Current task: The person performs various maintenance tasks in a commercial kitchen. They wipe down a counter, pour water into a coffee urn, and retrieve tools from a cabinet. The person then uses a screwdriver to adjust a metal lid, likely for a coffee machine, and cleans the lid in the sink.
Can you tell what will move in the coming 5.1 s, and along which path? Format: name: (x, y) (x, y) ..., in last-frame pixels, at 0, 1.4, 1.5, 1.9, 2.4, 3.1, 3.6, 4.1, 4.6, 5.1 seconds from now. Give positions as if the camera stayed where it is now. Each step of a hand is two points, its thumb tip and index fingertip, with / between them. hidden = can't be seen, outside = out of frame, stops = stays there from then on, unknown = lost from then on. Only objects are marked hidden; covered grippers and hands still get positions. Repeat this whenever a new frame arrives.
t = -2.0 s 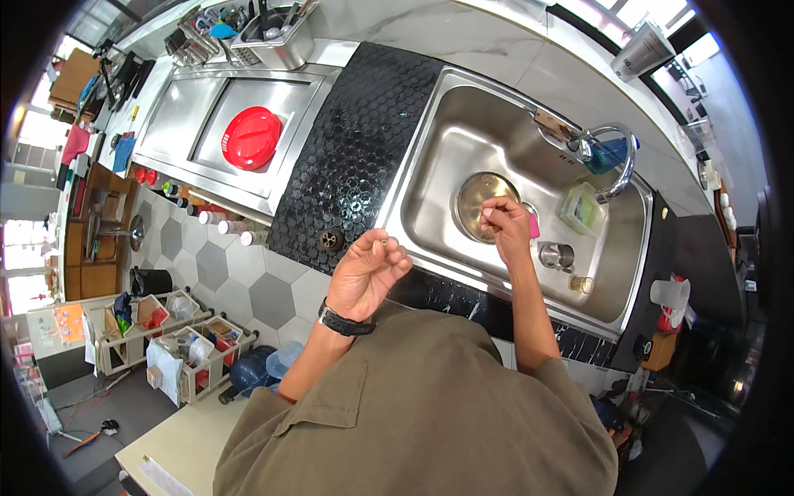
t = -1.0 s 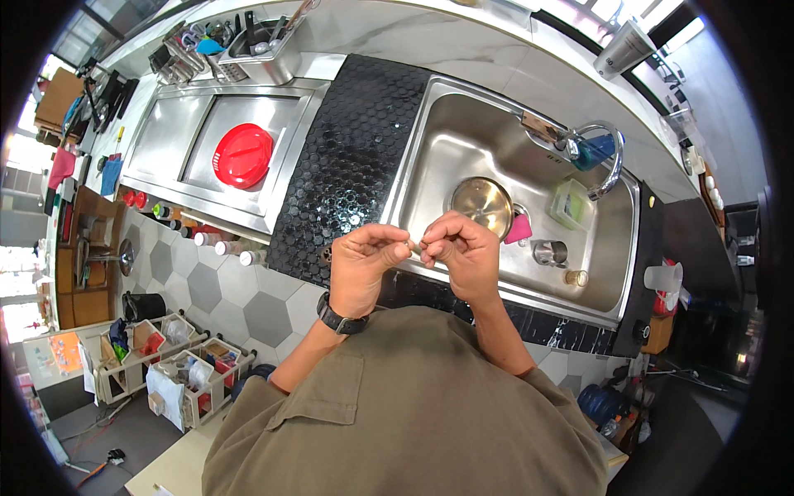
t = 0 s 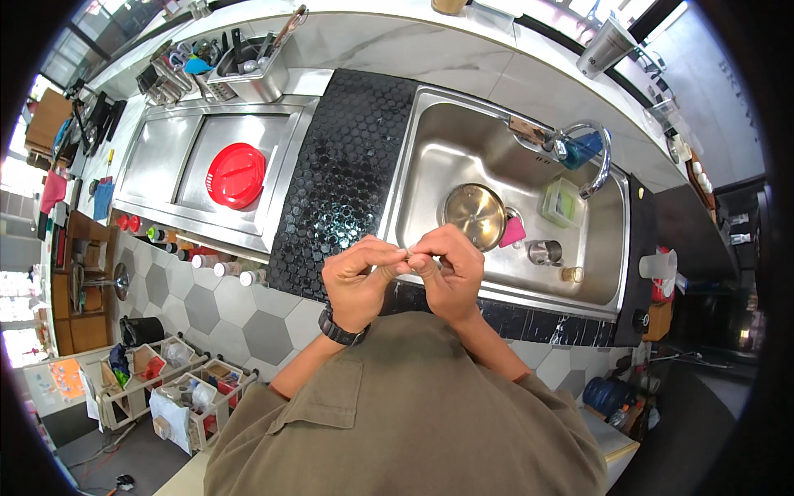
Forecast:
small metal screw: (408, 254) (397, 252) (396, 251) (399, 254) (403, 256) (410, 254) (410, 258) (409, 261) (408, 266) (408, 271)
left hand: (404, 261)/(402, 253) (391, 256)/(392, 246) (389, 257)/(390, 245) (388, 262)/(389, 251) (398, 267)/(393, 245) (401, 262)/(401, 246) (402, 266)/(402, 252) (404, 269)/(402, 257) (402, 274)/(404, 261) (401, 277)/(401, 267)
right hand: (410, 255)/(416, 251) (406, 256)/(404, 245) (405, 256)/(403, 245) (403, 260)/(407, 253) (412, 253)/(406, 251) (421, 247)/(407, 253) (419, 250)/(407, 251) (420, 252)/(411, 260) (414, 262)/(417, 271) (417, 261)/(418, 270)

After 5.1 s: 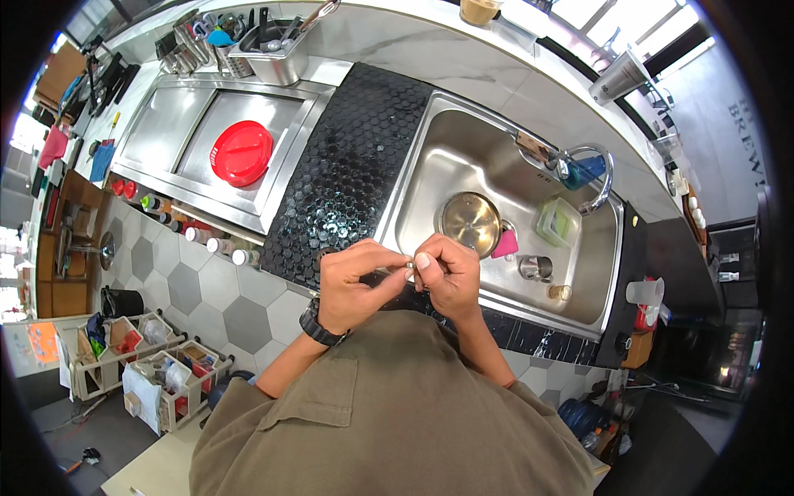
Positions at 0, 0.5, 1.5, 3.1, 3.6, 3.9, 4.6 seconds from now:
round stainless steel lid: (470, 224) (470, 224) (470, 224) (421, 204) (472, 216) (504, 213) (481, 236)
dark round lid knob: (326, 258) (326, 258) (326, 258) (346, 264) (327, 262) (328, 260) (353, 266)
left hand: (402, 270)/(404, 259) (273, 237)/(279, 246) (290, 227)/(295, 219) (345, 230)/(358, 242) (329, 235)/(339, 242) (331, 236)/(340, 241) (351, 234)/(376, 250)
right hand: (420, 256)/(419, 265) (417, 256)/(413, 257) (453, 251)/(444, 256) (473, 234)/(475, 248) (509, 247)/(503, 250) (539, 244)/(554, 241) (530, 250)/(546, 254)

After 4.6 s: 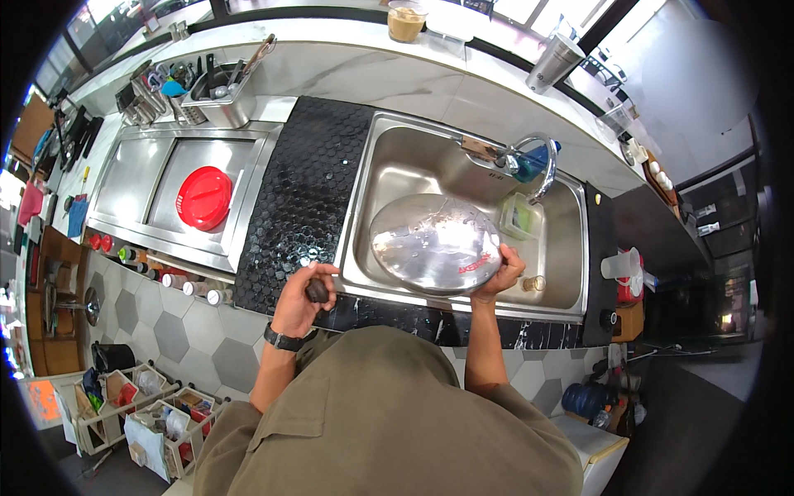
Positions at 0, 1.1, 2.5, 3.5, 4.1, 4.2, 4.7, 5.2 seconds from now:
round stainless steel lid: (435, 243) (402, 259) (338, 291) (338, 289) hidden hidden hidden hidden
right hand: (488, 248)/(504, 248) (458, 240)/(469, 238) (398, 281)/(399, 295) (410, 261)/(407, 289) (452, 261)/(445, 250) (451, 261)/(444, 257) (468, 243)/(460, 253) (412, 278)/(414, 266)

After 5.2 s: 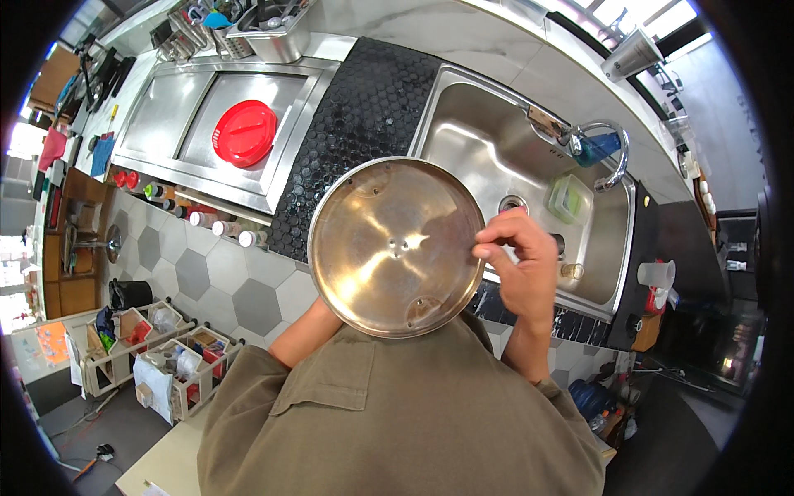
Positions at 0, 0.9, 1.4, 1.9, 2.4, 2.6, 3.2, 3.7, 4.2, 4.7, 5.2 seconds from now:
round stainless steel lid: hidden (398, 242) (401, 243) (404, 244) (403, 247) (402, 248) (342, 292) (246, 318) (144, 336) (124, 328) (117, 296)
small metal screw: (475, 246) hidden hidden hidden hidden hidden hidden (200, 338) (132, 350) hidden hidden
right hand: (478, 245)/(484, 234) (398, 243)/(394, 235) (398, 243)/(398, 236) (398, 248)/(398, 234) (406, 254)/(400, 242) (405, 259)/(399, 249) (347, 296)/(330, 298) (199, 332)/(188, 329) (132, 343)/(127, 346) (116, 332)/(113, 338) (100, 300)/(97, 307)

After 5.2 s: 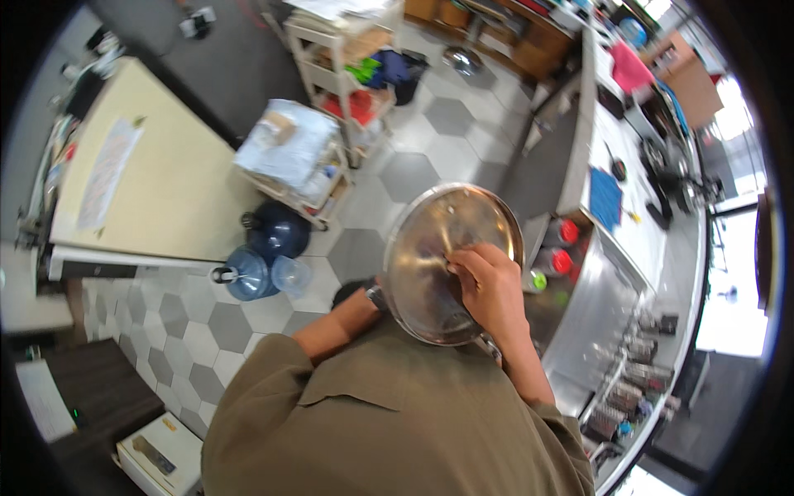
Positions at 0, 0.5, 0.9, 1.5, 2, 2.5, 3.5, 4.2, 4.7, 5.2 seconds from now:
round stainless steel lid: (450, 263) (497, 227) (514, 151) (553, 130) (563, 141) (580, 167) (569, 205) (569, 201) stops
dark round lid knob: hidden hidden hidden (531, 113) (544, 123) (559, 135) (551, 156) (550, 157) (545, 160) (543, 163)
small metal screw: hidden (495, 215) hidden hidden hidden hidden hidden (552, 186) stops
left hand: (429, 266)/(442, 258) (470, 223)/(486, 219) (499, 145)/(509, 143) (534, 114)/(541, 118) (546, 121)/(549, 129) (564, 141)/(562, 136) (551, 138)/(555, 159) (551, 138)/(556, 162) (548, 138)/(554, 163) (545, 145)/(553, 164)
right hand: (463, 267)/(457, 259) (502, 222)/(505, 213) (513, 147)/(518, 139) (533, 131)/(545, 127) (547, 141)/(558, 138) (554, 170)/(565, 172) (550, 195)/(561, 192) (553, 191)/(560, 187) stops

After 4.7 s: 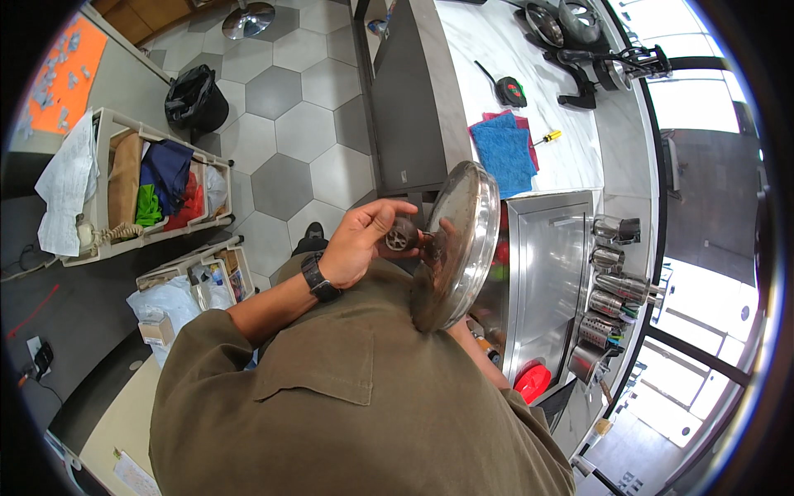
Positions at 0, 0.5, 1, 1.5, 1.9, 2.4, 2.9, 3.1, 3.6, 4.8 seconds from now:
round stainless steel lid: (458, 246) (455, 246) (459, 247) (461, 248) (464, 247) (464, 246) (463, 245) (463, 246) (460, 246) (426, 232)
dark round lid knob: (399, 236) (399, 238) (408, 240) (413, 241) (419, 240) (421, 240) (414, 236) (412, 234) (414, 235) hidden
left hand: (386, 204)/(413, 212) (389, 212)/(414, 215) (394, 226)/(416, 220) (404, 230)/(417, 217) (415, 244)/(420, 214) (425, 265)/(429, 222) (419, 246)/(422, 215) (409, 230)/(421, 215) (411, 229)/(419, 216) (407, 230)/(413, 212)

